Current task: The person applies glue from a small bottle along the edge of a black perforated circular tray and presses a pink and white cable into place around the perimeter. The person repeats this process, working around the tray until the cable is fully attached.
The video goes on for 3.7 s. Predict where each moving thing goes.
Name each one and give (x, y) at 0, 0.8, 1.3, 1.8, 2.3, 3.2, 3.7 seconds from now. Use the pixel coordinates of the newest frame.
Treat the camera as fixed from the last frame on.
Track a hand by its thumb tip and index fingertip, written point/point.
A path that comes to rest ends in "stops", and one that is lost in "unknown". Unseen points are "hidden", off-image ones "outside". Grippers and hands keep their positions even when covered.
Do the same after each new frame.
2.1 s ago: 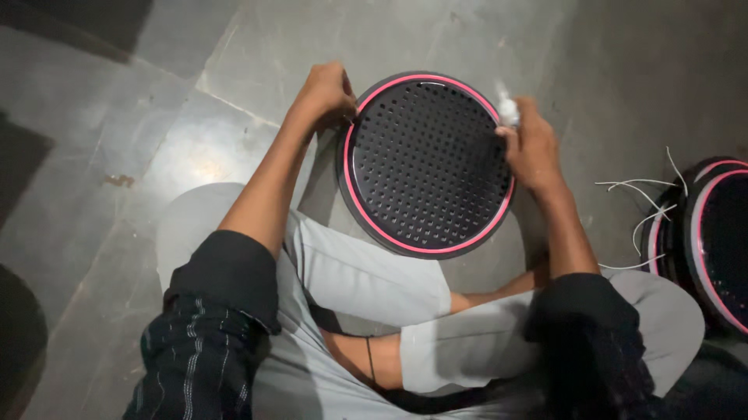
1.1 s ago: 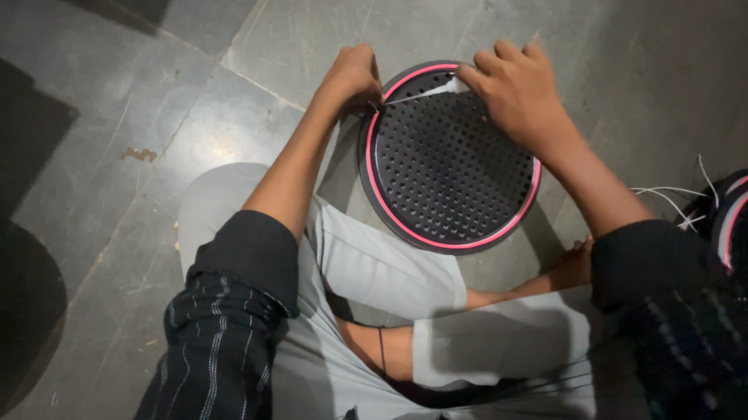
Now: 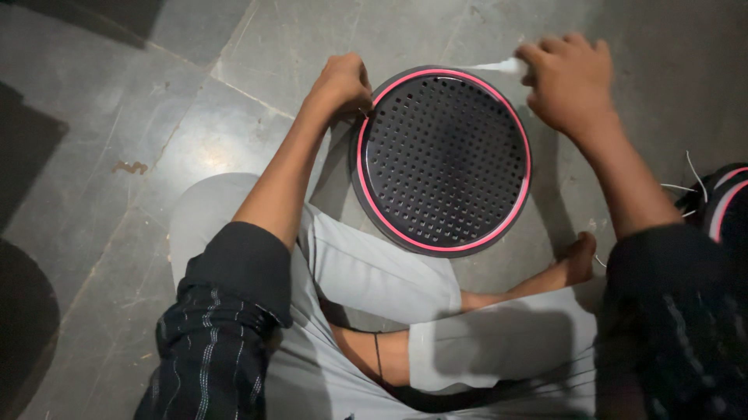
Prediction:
black perforated round tray with pink cable rim: (443, 160) (443, 160) (445, 157) (473, 125) (490, 123) (481, 122) (473, 117)
small white glue bottle with long nozzle: (521, 66) (542, 140) (530, 148) (624, 2) outside outside (721, 36)
left hand: (365, 107)/(359, 96) (358, 122)/(349, 115) (355, 100)/(362, 113) (375, 65)/(382, 96) (396, 51)/(392, 81) (384, 52)/(388, 82) (373, 55)/(384, 80)
right hand: (534, 85)/(528, 63) (530, 147)/(542, 128) (522, 159)/(536, 136) (656, 34)/outside outside outside outside/(747, 39)

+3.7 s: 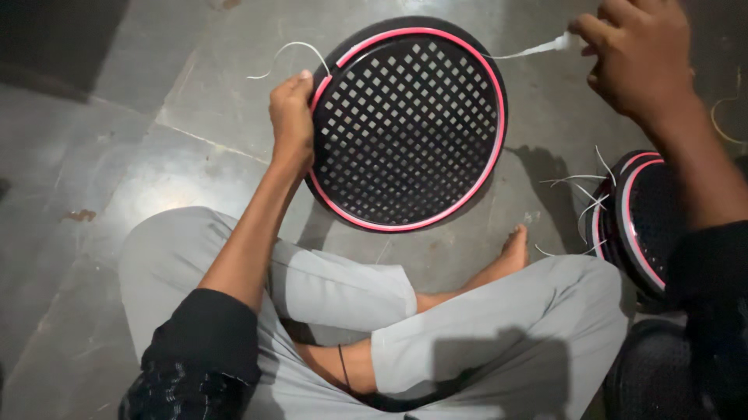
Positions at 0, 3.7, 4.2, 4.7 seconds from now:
black perforated round tray with pink cable rim: (406, 126) (386, 134) (384, 129) (385, 128)
left hand: (304, 74)/(318, 96) (308, 77)/(324, 81) stops

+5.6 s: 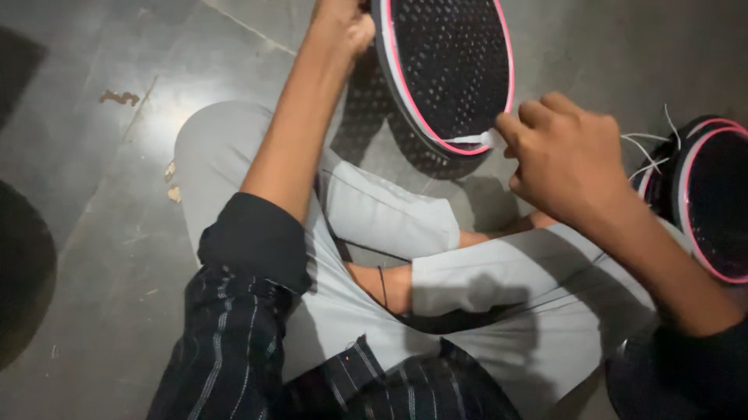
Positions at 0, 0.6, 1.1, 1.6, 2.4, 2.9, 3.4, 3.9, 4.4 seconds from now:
small white glue bottle with long nozzle: (494, 139) (565, 167) (600, 98) (617, 30) (600, 66) (619, 65) stops
right hand: (520, 164)/(513, 143) (564, 188)/(557, 160) (599, 112)/(593, 94) (610, 50)/(607, 28) (573, 77)/(599, 60) (539, 96)/(541, 101) (514, 101)/(522, 115) (515, 101)/(519, 113) (517, 104)/(519, 109)

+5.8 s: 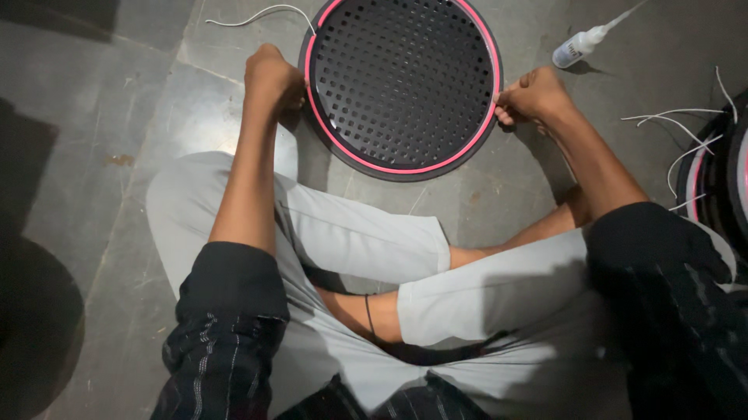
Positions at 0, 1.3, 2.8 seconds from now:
black perforated round tray with pink cable rim: (402, 79) (400, 59) (476, 48)
left hand: (302, 78)/(286, 73) (262, 25)/(274, 50) (314, 15)/(329, 12)
right hand: (501, 95)/(503, 102) (533, 59)/(526, 79) (631, 134)/(589, 104)

